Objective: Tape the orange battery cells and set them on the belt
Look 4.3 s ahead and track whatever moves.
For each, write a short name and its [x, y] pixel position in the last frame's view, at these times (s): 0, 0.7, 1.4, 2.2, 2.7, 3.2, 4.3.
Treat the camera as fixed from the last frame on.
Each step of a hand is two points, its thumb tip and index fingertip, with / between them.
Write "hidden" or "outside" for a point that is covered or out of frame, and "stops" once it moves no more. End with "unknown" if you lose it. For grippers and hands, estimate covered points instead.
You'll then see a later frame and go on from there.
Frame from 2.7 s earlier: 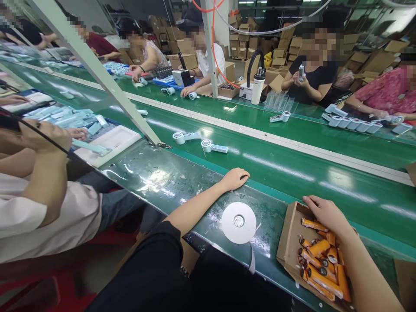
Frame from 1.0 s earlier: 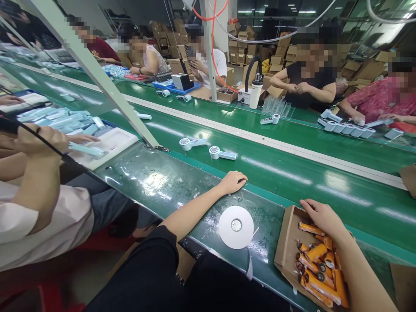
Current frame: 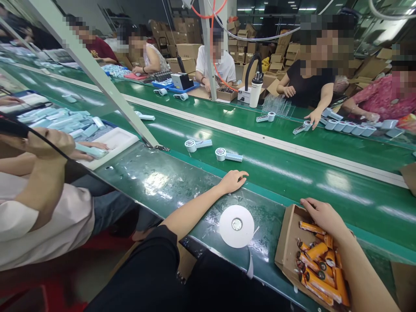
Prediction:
white tape roll: [237, 225] [237, 225] [237, 225] [237, 225] [237, 225] [237, 225] [245, 218]
left hand: [245, 179]/[248, 177] [245, 178]/[246, 180] [246, 178]/[246, 182] [246, 179]/[246, 182] [245, 180]/[246, 182] [244, 180]/[247, 180] [239, 239]/[244, 227]
right hand: [300, 201]/[299, 208] [300, 200]/[299, 208] [301, 201]/[299, 208] [301, 200]/[300, 209] [301, 201]/[299, 209] [300, 200]/[299, 209] [258, 278]/[255, 274]

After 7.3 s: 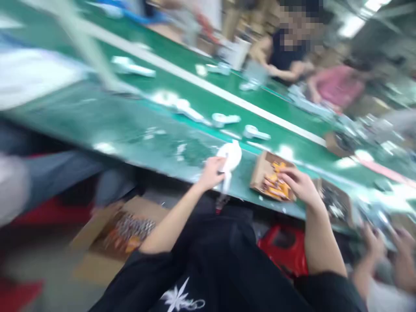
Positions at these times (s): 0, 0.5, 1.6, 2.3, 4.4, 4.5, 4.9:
white tape roll: [229, 157] [216, 160] [235, 188] [218, 192] [221, 175] [220, 174] [216, 177]
orange battery cell: hidden hidden [292, 167] hidden [288, 152] [289, 152] [306, 149]
light blue handheld fan housing: [256, 133] [256, 133] [256, 133] [256, 133] [285, 147] [286, 147] [303, 146]
left hand: [226, 170]/[226, 162] [225, 173]/[222, 161] [235, 187]/[249, 188] [227, 195]/[235, 190] unknown
right hand: [280, 177]/[279, 177] [272, 183]/[269, 179] [273, 185]/[275, 177] unknown

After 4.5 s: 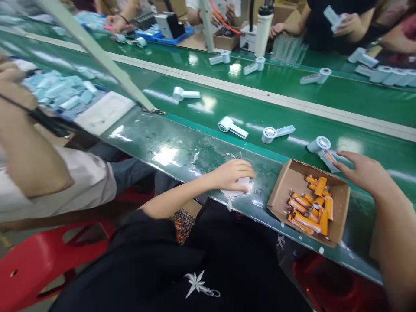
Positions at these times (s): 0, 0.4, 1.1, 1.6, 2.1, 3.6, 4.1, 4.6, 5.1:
white tape roll: [237, 181] [229, 186] [249, 183] [257, 195] [260, 185] [243, 172] stops
orange battery cell: [330, 159] [407, 188] stops
orange battery cell: hidden hidden [321, 182] [300, 195] [298, 198] [339, 152] [335, 154] [324, 159] [330, 161]
light blue handheld fan housing: [324, 152] [396, 176] stops
light blue handheld fan housing: [277, 133] [277, 133] [277, 133] [277, 133] [277, 133] [305, 155] [311, 160] [315, 156] [327, 150]
left hand: [243, 190]/[248, 178] [228, 201]/[230, 191] [241, 195]/[254, 189] [245, 201]/[260, 199] [245, 191]/[265, 191] [300, 149]/[301, 153] [302, 156]/[304, 158] [314, 150]/[317, 152] [324, 145]/[325, 143]
right hand: [330, 163]/[335, 156] [246, 235]/[243, 218] [312, 181]/[321, 172] [298, 206]/[298, 210] [283, 203]/[290, 187] [328, 156]/[337, 146] [327, 155]/[328, 148] [319, 160]/[319, 154] [318, 160]/[317, 158]

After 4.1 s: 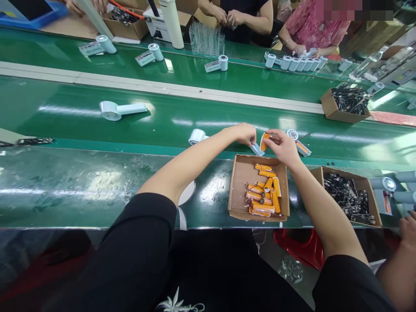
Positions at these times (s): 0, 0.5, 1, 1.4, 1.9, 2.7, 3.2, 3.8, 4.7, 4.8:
white tape roll: [185, 191] [185, 191] [185, 191] [177, 194] [165, 196] [192, 206] [199, 208] [196, 208] [203, 231] [171, 204]
orange battery cell: [265, 141] [261, 146] [263, 148] [265, 151] [269, 158] stops
orange battery cell: hidden hidden hidden hidden hidden [269, 182] [245, 188] [241, 190] [285, 164] [355, 164]
light blue handheld fan housing: [255, 147] [257, 144] [263, 136] [270, 137] [261, 153] stops
left hand: [248, 146]/[250, 146] [256, 137]/[259, 138] [261, 131]/[263, 128] [185, 190]/[188, 183] [178, 208]/[177, 192] [199, 214]/[204, 203] [197, 212]/[215, 202] [200, 209]/[219, 205] [203, 232]/[209, 220] [182, 223]/[185, 208]
right hand: [263, 141]/[264, 134] [261, 146]/[261, 140] [261, 145]/[261, 143] [273, 139]/[268, 139] [247, 166]/[246, 164] [264, 182]/[271, 179] [248, 199]/[243, 187] [232, 202]/[237, 187] [281, 170]/[285, 160] [346, 168]/[354, 160]

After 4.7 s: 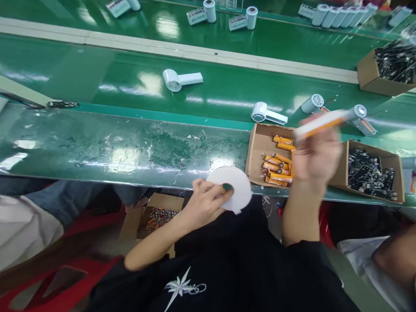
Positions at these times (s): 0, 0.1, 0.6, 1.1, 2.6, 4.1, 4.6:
white tape roll: [228, 188] [196, 164] [216, 153] [216, 153] [216, 153] [159, 170] hidden
orange battery cell: [320, 126] [409, 125] [331, 165] [335, 134] hidden hidden hidden
orange battery cell: hidden hidden hidden hidden hidden [261, 172] outside
light blue handheld fan housing: [268, 114] [268, 114] [283, 114] hidden [294, 112] [284, 106] hidden
left hand: [222, 196]/[228, 185] [202, 187]/[204, 173] [282, 115]/[278, 118] unknown
right hand: [315, 132]/[320, 121] [394, 130]/[409, 120] [323, 168]/[337, 158] [323, 140]/[345, 124] [291, 122]/[290, 116] [268, 161]/[264, 148] unknown

